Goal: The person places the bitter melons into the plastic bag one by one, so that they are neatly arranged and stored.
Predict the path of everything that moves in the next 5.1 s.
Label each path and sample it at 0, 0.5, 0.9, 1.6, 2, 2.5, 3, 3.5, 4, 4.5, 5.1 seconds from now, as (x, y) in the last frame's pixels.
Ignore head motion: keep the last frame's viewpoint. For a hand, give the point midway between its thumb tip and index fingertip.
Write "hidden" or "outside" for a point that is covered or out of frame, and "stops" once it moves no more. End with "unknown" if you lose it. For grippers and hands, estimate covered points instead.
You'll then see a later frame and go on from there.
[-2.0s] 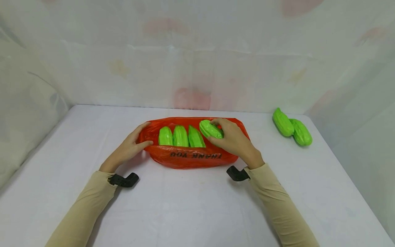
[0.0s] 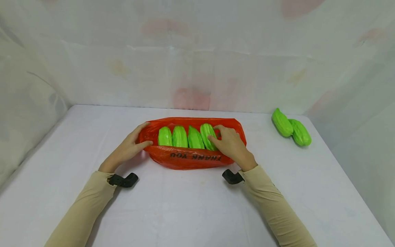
right hand: (207, 133) (208, 132) (212, 128) (221, 121) (233, 115) (240, 114) (249, 115) (260, 116) (265, 117) (273, 120) (276, 124)

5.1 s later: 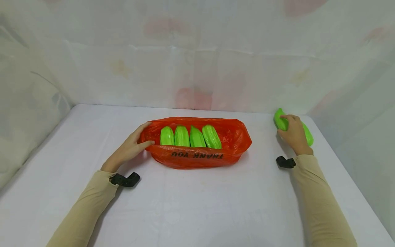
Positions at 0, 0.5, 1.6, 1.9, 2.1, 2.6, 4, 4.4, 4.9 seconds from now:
green bitter melon: (283, 122) (280, 124) (274, 129) (271, 128) (269, 127) (264, 127) (244, 131) (236, 133) (229, 133)
right hand: (278, 124) (276, 124) (267, 127) (265, 126) (263, 126) (258, 125) (236, 129) (228, 132) (220, 130)

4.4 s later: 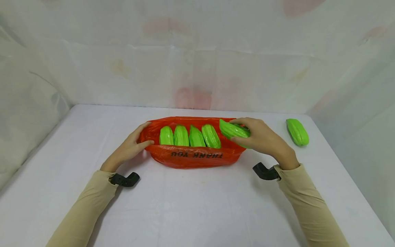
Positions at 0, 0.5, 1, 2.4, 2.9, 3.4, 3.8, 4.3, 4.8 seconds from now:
green bitter melon: (235, 132) (228, 132) (225, 133) (224, 134) stops
right hand: (227, 132) (220, 129) (218, 132) (221, 132) (220, 135) (220, 132) (224, 128) (233, 124) (252, 117)

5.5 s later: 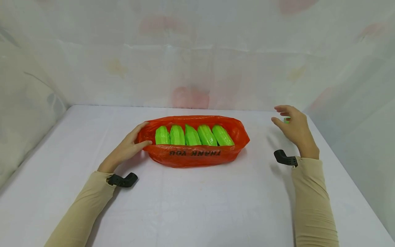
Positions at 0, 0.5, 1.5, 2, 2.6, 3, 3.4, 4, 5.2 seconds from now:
green bitter melon: (293, 128) (293, 128) (295, 131) (293, 130) (291, 130) (290, 130) (286, 127) (277, 121) (262, 113)
right hand: (271, 113) (281, 117) (291, 125) (290, 126) (288, 126) (286, 127) (282, 123) (273, 119) (257, 112)

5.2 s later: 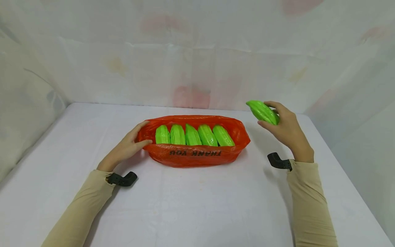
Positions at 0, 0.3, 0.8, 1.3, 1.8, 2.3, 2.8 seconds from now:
green bitter melon: (264, 113) (259, 113) (251, 113) (238, 119) (226, 123) (216, 126) (209, 126)
right hand: (258, 113) (254, 113) (246, 114) (234, 119) (221, 125) (213, 127) (206, 126)

